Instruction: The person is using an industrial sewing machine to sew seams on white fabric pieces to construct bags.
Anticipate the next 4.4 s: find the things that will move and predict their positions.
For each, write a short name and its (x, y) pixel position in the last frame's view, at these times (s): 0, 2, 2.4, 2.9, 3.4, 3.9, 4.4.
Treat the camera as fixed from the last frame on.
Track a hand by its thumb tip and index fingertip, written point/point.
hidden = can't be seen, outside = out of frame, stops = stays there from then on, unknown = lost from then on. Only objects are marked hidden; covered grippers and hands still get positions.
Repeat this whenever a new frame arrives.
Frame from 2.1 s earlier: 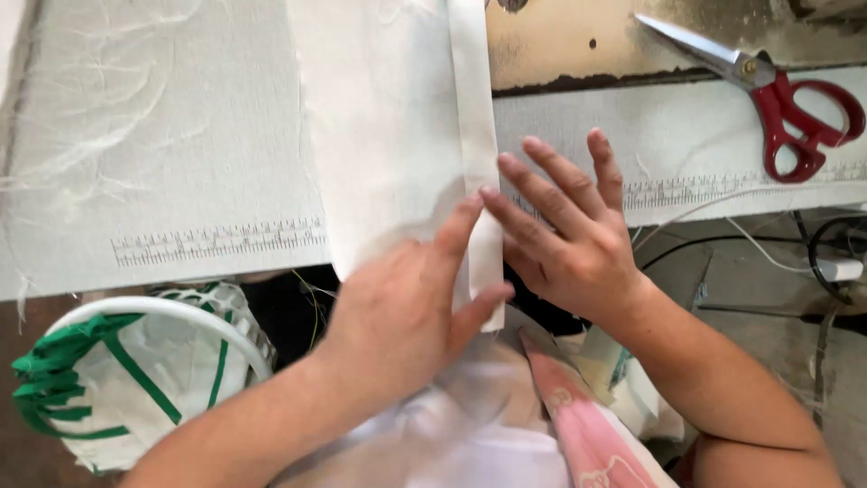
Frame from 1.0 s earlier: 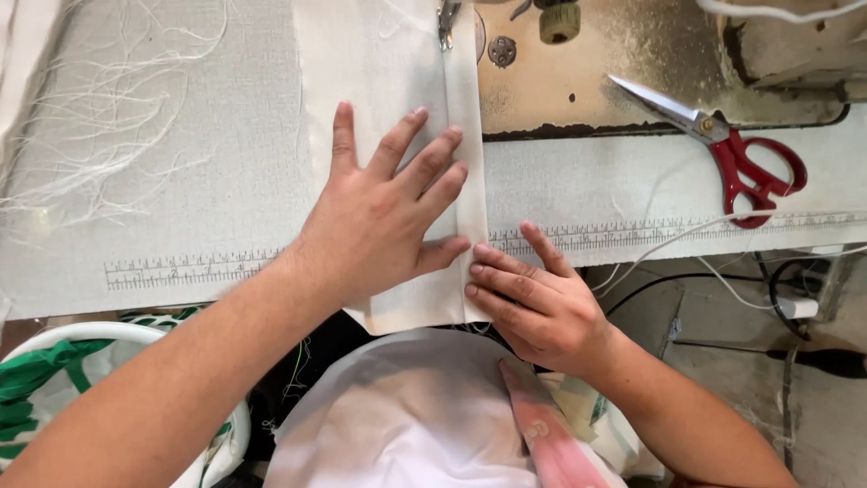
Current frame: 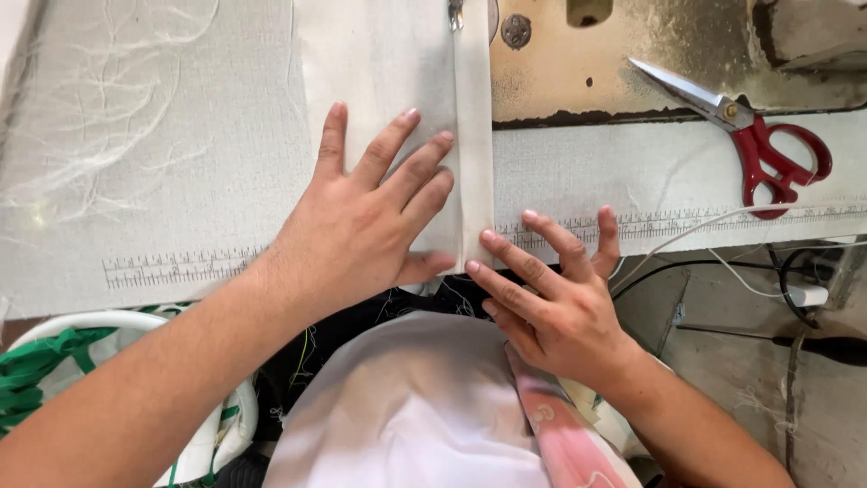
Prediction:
white fabric piece: (393, 75) outside stops
white fabric piece: hidden hidden hidden (397, 229) (398, 212) (387, 205) (371, 223)
right hand: (485, 295)/(466, 265) (790, 196)/(755, 184) (569, 350)/(532, 321) (560, 172)/(574, 132) (604, 159)/(602, 162) (605, 178)/(593, 190) (604, 196)/(603, 187)

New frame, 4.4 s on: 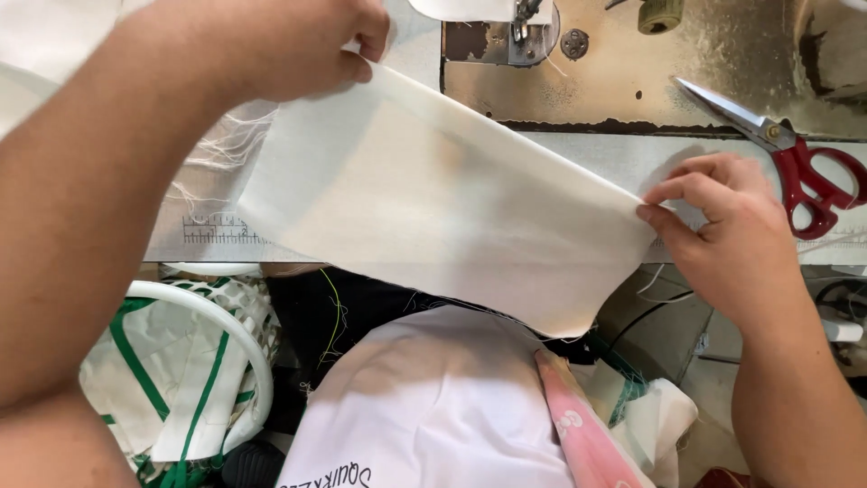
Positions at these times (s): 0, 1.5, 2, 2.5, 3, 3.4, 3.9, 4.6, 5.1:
white fabric piece: (440, 210) (430, 202) (447, 223) (452, 164) (456, 154) (453, 163) (459, 198) (470, 153) (468, 100)
left hand: (359, 69)/(362, 64) (342, 18)/(328, 54) (505, 192)/(511, 134) (515, 155)/(526, 75) (519, 129)/(523, 58) (504, 317)/(477, 309) (498, 300)/(482, 287) (536, 197)/(521, 138) (524, 194)/(520, 132)
right hand: (651, 210)/(651, 201) (598, 286)/(584, 275) (510, 272)/(513, 221) (511, 158)/(528, 61) (518, 127)/(531, 35) (605, 214)/(609, 187) (530, 339)/(507, 336) (549, 293)/(528, 278) (542, 248)/(531, 243)

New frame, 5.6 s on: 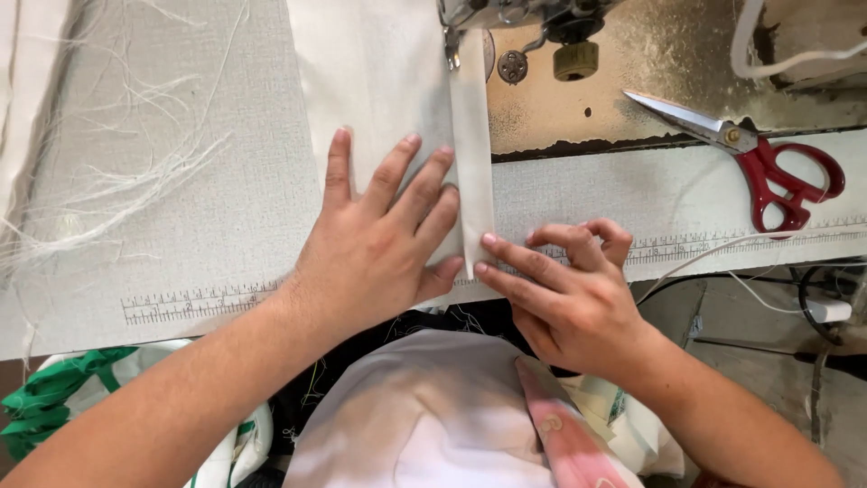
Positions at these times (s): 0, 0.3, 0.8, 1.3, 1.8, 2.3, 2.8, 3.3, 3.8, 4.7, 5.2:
white fabric piece: (393, 102) (393, 64) (393, 33) (379, 34) (363, 36) stops
white fabric piece: outside outside outside outside (7, 98) (372, 237) (412, 219) (416, 237) (414, 235) (398, 252) (412, 216)
left hand: (465, 258)/(447, 192) (464, 227)/(439, 152) (459, 154)/(431, 28) unknown
right hand: (509, 287)/(477, 267) (511, 240)/(477, 224) (506, 156)/(466, 138) (538, 150)/(491, 129) (506, 413)/(465, 389) (495, 269)/(490, 232) (595, 195)/(611, 182) (629, 191)/(601, 195) (611, 179)/(617, 182) (563, 303)/(562, 264) (475, 329)/(473, 306)

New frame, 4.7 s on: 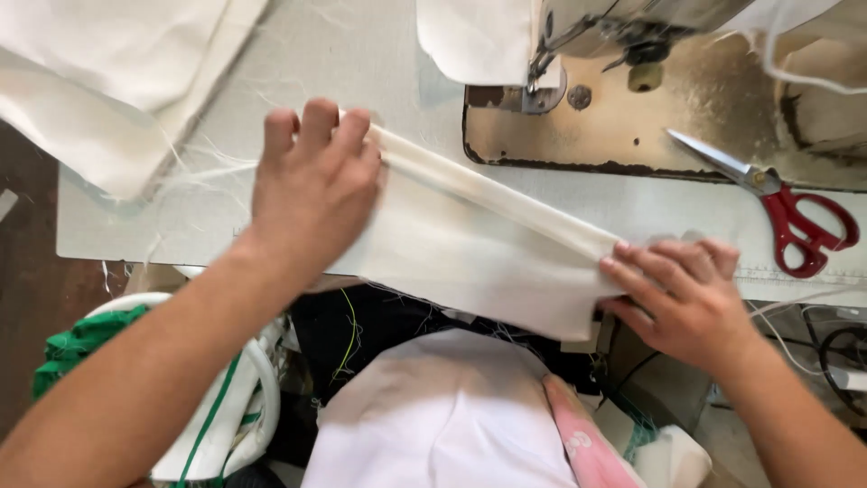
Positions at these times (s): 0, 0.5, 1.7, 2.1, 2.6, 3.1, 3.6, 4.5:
white fabric piece: (454, 244) (483, 216) (481, 174) (471, 234) (481, 226) (491, 184) (487, 123) (484, 116)
left hand: (378, 161)/(362, 143) (528, 220)/(537, 157) (529, 223)/(509, 197) (501, 351)/(486, 339) (530, 263)/(518, 210) (538, 236)/(529, 182) (529, 229)/(533, 179) (520, 257)/(520, 175)
right hand: (601, 305)/(605, 265) (525, 304)/(524, 287) (541, 160)/(558, 100) (544, 322)/(537, 313) (539, 348)/(520, 336) (547, 320)/(528, 310) (558, 271)/(532, 256) (558, 274)/(526, 253)

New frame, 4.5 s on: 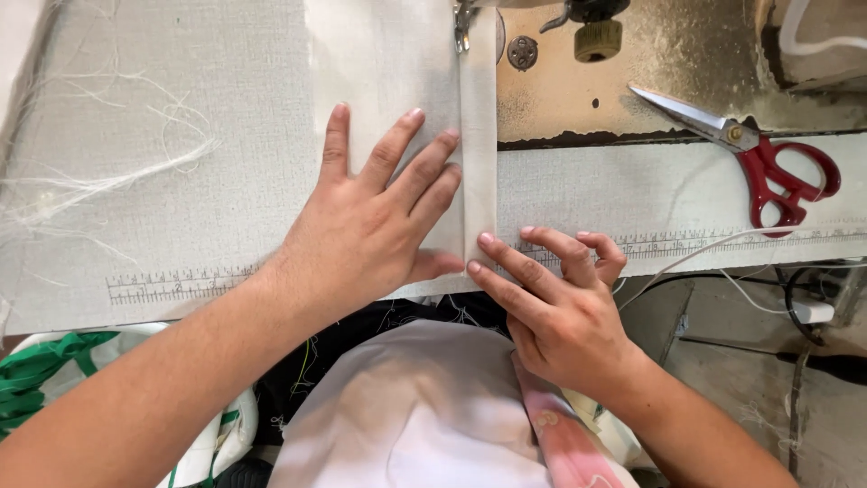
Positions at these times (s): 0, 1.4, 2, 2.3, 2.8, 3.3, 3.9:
white fabric piece: (400, 95) outside (373, 7) stops
white fabric piece: hidden outside outside (421, 258) (386, 211) (403, 214) (401, 231)
left hand: (466, 265)/(454, 166) outside (126, 93)/(181, 82) (400, 266)/(354, 155) (273, 124)/(266, 26) (254, 105)/(281, 103) (280, 153)/(274, 115)
right hand: (508, 286)/(470, 264) (554, 175)/(507, 139) (493, 257)/(470, 225) (496, 267)/(487, 237) (537, 220)/(558, 148) (602, 182)/(610, 160) (601, 199)/(602, 183)

